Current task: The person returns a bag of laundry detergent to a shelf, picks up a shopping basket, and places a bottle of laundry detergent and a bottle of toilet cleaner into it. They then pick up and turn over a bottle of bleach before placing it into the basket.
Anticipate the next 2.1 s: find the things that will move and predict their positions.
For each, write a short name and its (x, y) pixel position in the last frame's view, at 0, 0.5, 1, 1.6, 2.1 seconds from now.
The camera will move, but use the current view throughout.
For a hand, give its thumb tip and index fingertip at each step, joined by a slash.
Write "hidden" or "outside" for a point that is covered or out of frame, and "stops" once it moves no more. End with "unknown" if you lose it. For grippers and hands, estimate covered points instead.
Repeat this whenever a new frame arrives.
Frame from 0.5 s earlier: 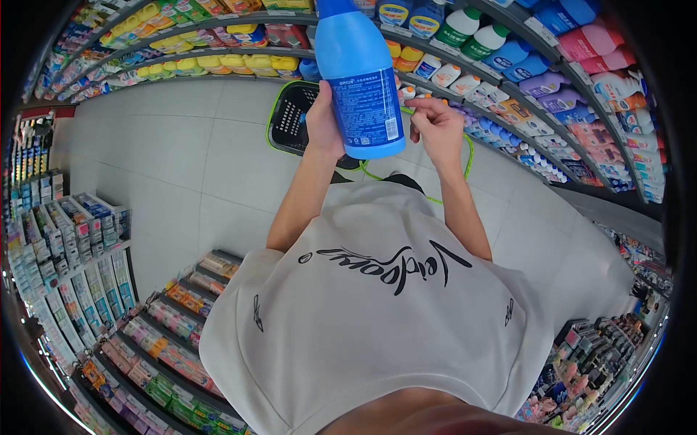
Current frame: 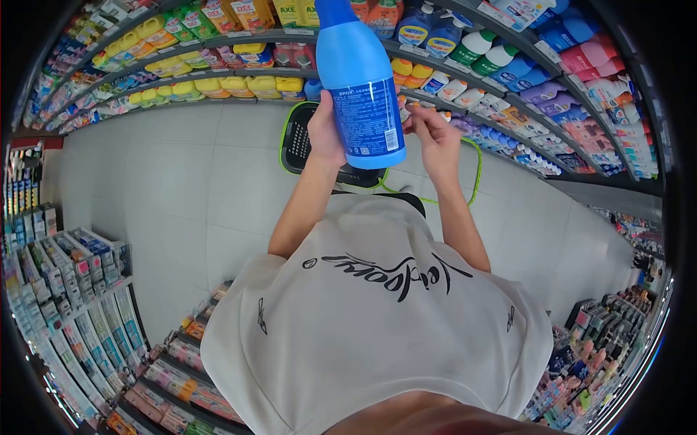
blue bleach bottle: (358, 87) (340, 94) (325, 100) (320, 99) (337, 93)
left hand: (318, 87)/(380, 76) (300, 95)/(364, 86) (284, 106)/(338, 95) (285, 101)/(340, 91) (301, 94)/(354, 85)
right hand: (417, 116)/(408, 109) (402, 131)/(394, 121) (386, 130)/(377, 126) (383, 130)/(375, 128) (394, 129)/(385, 125)

